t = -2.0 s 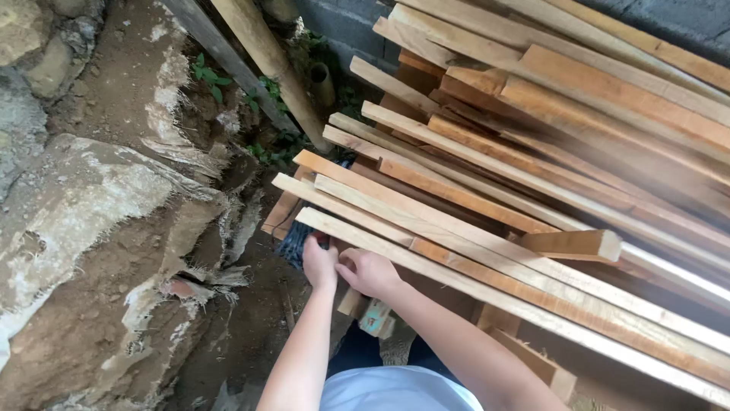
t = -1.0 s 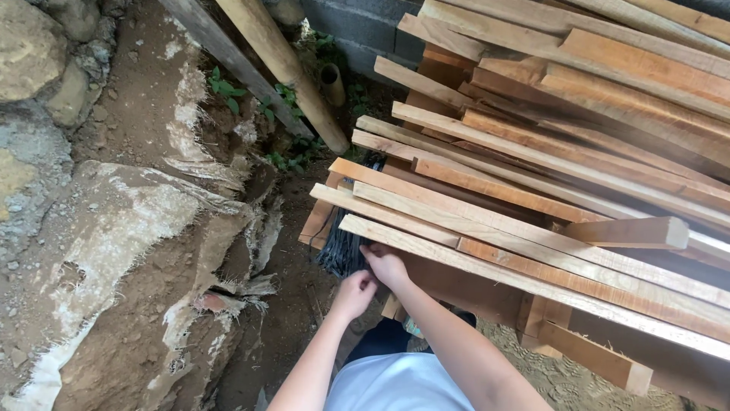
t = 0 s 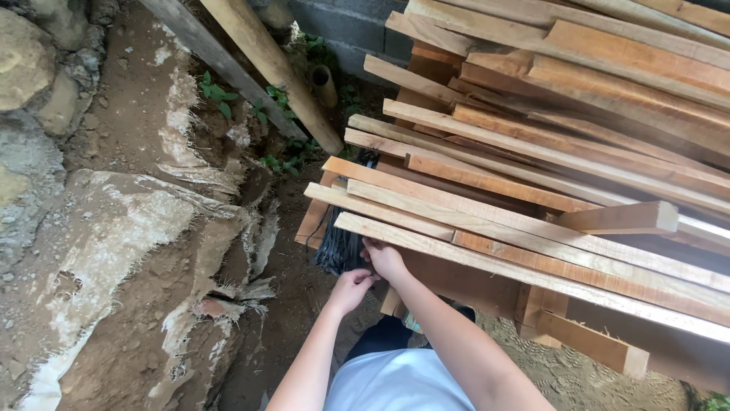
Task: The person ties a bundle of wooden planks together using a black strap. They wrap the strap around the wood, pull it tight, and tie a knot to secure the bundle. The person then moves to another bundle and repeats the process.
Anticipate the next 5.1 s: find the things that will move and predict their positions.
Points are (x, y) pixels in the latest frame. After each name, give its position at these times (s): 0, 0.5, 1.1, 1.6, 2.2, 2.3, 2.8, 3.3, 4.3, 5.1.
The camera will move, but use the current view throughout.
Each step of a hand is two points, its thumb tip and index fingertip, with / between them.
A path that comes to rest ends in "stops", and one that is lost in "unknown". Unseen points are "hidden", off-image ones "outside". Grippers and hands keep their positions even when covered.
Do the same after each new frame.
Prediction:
black strap: hidden hidden hidden (388, 263) (497, 237) (512, 241) (505, 252) (498, 250) (513, 290) (515, 276)
left hand: (375, 281)/(375, 276) (368, 248)/(373, 248) (374, 268)/(380, 270) (388, 265)/(391, 264) (430, 267)/(427, 264) (434, 268)/(434, 267) (450, 279)/(459, 267) (450, 266)/(459, 257) (475, 290)/(477, 291) (524, 312)/(518, 322)
right hand: (362, 243)/(360, 254) (366, 273)/(364, 274) (359, 244)/(361, 248) (407, 268)/(401, 273) (494, 230)/(496, 234) (506, 228)/(508, 238) (502, 211)/(500, 206) (474, 201)/(480, 211) (526, 248)/(503, 247) (528, 238)/(521, 236)

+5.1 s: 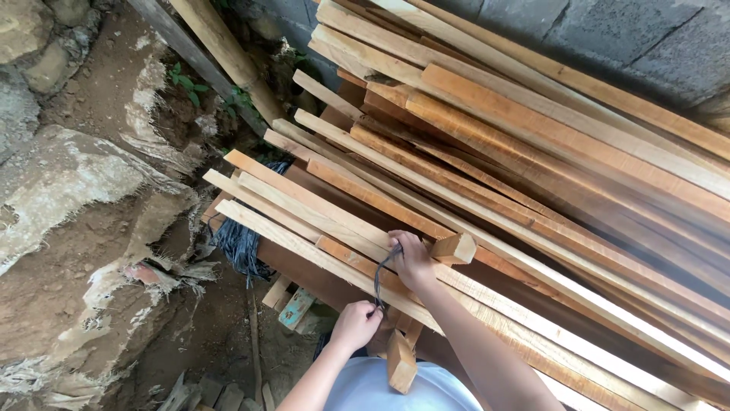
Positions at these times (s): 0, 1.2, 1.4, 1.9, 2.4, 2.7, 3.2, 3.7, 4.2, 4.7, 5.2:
black strap: (378, 277) (370, 270) (376, 262) (382, 267) (384, 260) (382, 263) (381, 258) (382, 260) (384, 261) (384, 258) (392, 263)
left hand: (379, 312)/(374, 323) (372, 247)/(377, 244) (380, 241)/(385, 220) (396, 226)/(398, 211) (379, 247)/(378, 252) (389, 242)/(388, 248) (387, 242)/(389, 243) (390, 242)/(391, 242) (391, 242)/(390, 243) (391, 239)/(391, 240) (397, 249)/(393, 266)
right hand: (393, 243)/(391, 241) (396, 232)/(392, 237) (390, 239)/(388, 236) (389, 243)/(389, 255) (387, 233)/(390, 245) (394, 224)/(392, 243) (394, 233)/(400, 230) (397, 245)/(393, 247) (395, 249)/(391, 247) (398, 248)/(392, 245) (408, 234)/(398, 240)

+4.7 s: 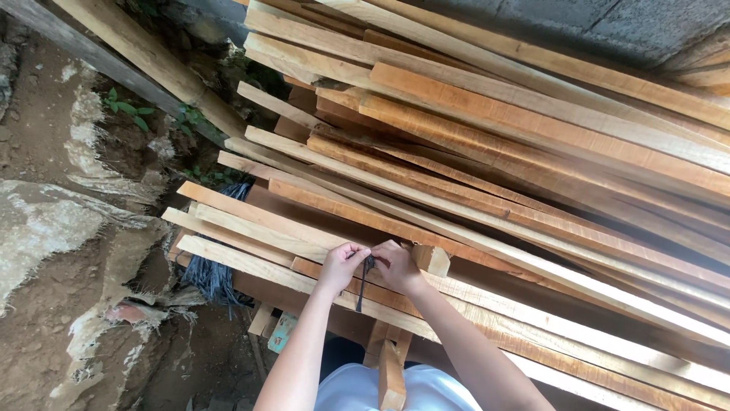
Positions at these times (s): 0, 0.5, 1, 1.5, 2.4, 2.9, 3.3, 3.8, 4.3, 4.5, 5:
left hand: (368, 252)/(368, 253) (376, 260)/(376, 277) (371, 281)/(370, 302) (363, 287)/(365, 295) (365, 286)/(360, 287) (360, 266)/(357, 271) (371, 263)/(369, 269) (372, 272)/(371, 290) (371, 275)/(369, 298) stops
right hand: (377, 260)/(370, 259) (384, 244)/(375, 252) (377, 237)/(378, 245) (377, 234)/(371, 244) (377, 234)/(370, 245) (377, 233)/(369, 245) (378, 231)/(370, 242) (379, 234)/(382, 236) (376, 233)/(379, 241) (380, 230)/(377, 240) (378, 247)/(381, 259)

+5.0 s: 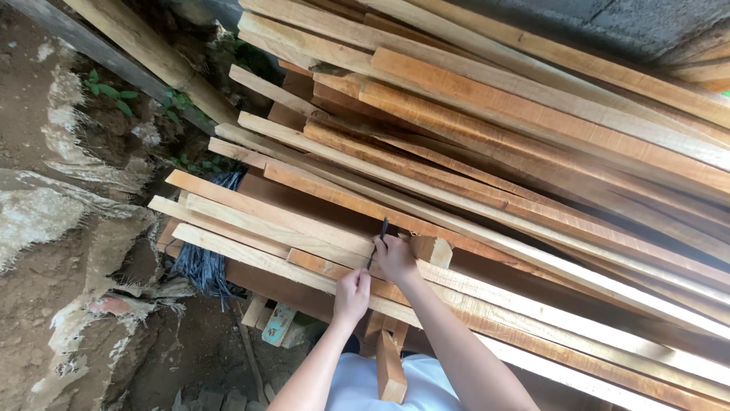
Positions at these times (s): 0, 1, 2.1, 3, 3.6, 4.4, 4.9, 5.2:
black strap: (371, 260) (372, 259) (369, 259) (371, 261) (372, 258) (365, 278) (366, 264) (368, 260)
left hand: (366, 271)/(369, 288) (367, 266)/(371, 283) (369, 272)/(369, 292) (370, 273)/(373, 291) (370, 272)/(373, 288) (379, 244)/(377, 258) (368, 272)/(369, 290) (368, 270)/(369, 289)
right hand: (375, 240)/(378, 252) (383, 232)/(376, 242) (373, 229)/(373, 234) (375, 236)/(378, 239) (373, 228)/(373, 228) (378, 235)/(386, 234) (375, 227)/(385, 229) (369, 221)/(378, 230)

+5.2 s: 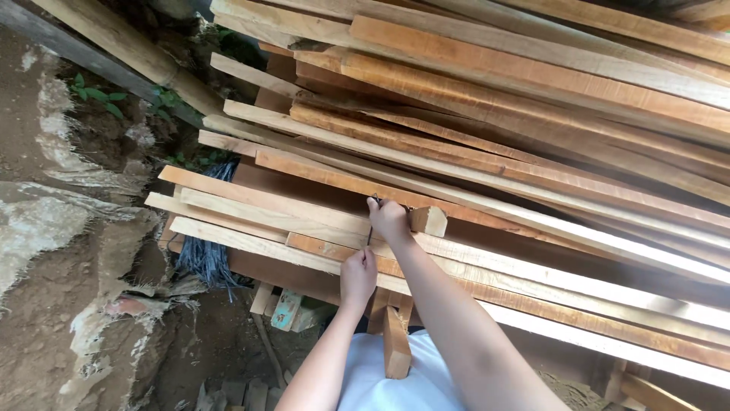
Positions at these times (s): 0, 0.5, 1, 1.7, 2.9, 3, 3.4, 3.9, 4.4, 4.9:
left hand: (369, 250)/(372, 269) (368, 249)/(372, 268) (361, 248)/(366, 260) (371, 200)/(366, 220) (358, 233)/(357, 234) (371, 231)/(363, 246) (368, 237)/(370, 253) (364, 214)/(363, 232) (367, 238)/(363, 261) (369, 238)/(372, 260)
right hand: (367, 202)/(378, 211) (374, 217)/(374, 216) (371, 214)/(373, 212) (374, 212)/(379, 205) (376, 211)/(368, 220) (379, 207)/(369, 215) (377, 218)/(379, 224) (375, 213)/(371, 223) (372, 215)/(380, 219) (378, 228)/(374, 229)

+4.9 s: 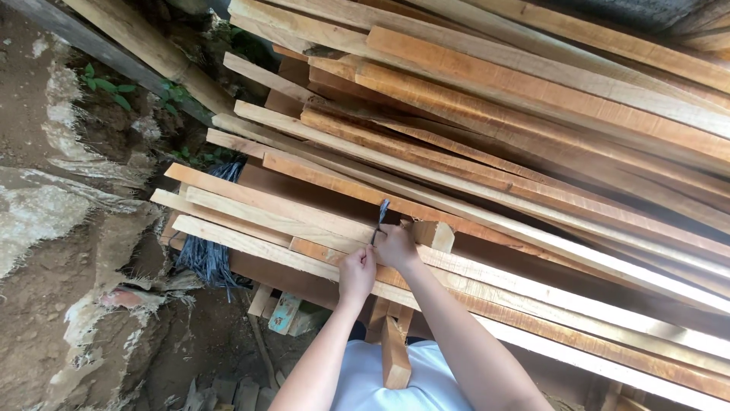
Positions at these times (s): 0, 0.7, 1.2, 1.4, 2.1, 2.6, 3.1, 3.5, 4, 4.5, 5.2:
left hand: (371, 248)/(373, 270) (371, 248)/(372, 270) (367, 204)/(362, 219) (375, 203)/(367, 216) (363, 226)/(360, 226) (367, 224)/(367, 228) (372, 224)/(369, 225) (373, 222)/(369, 219) (370, 222)/(365, 221) (369, 208)/(362, 207) (387, 203)/(378, 202)
right hand: (380, 237)/(376, 238) (375, 221)/(374, 218) (372, 228)/(370, 225) (375, 229)/(370, 227) (379, 220)/(373, 227) (375, 221)/(373, 222) (379, 222)/(373, 221) (380, 230)/(379, 233) (378, 228)/(382, 231) (379, 249)/(383, 246) (381, 225)/(384, 214)

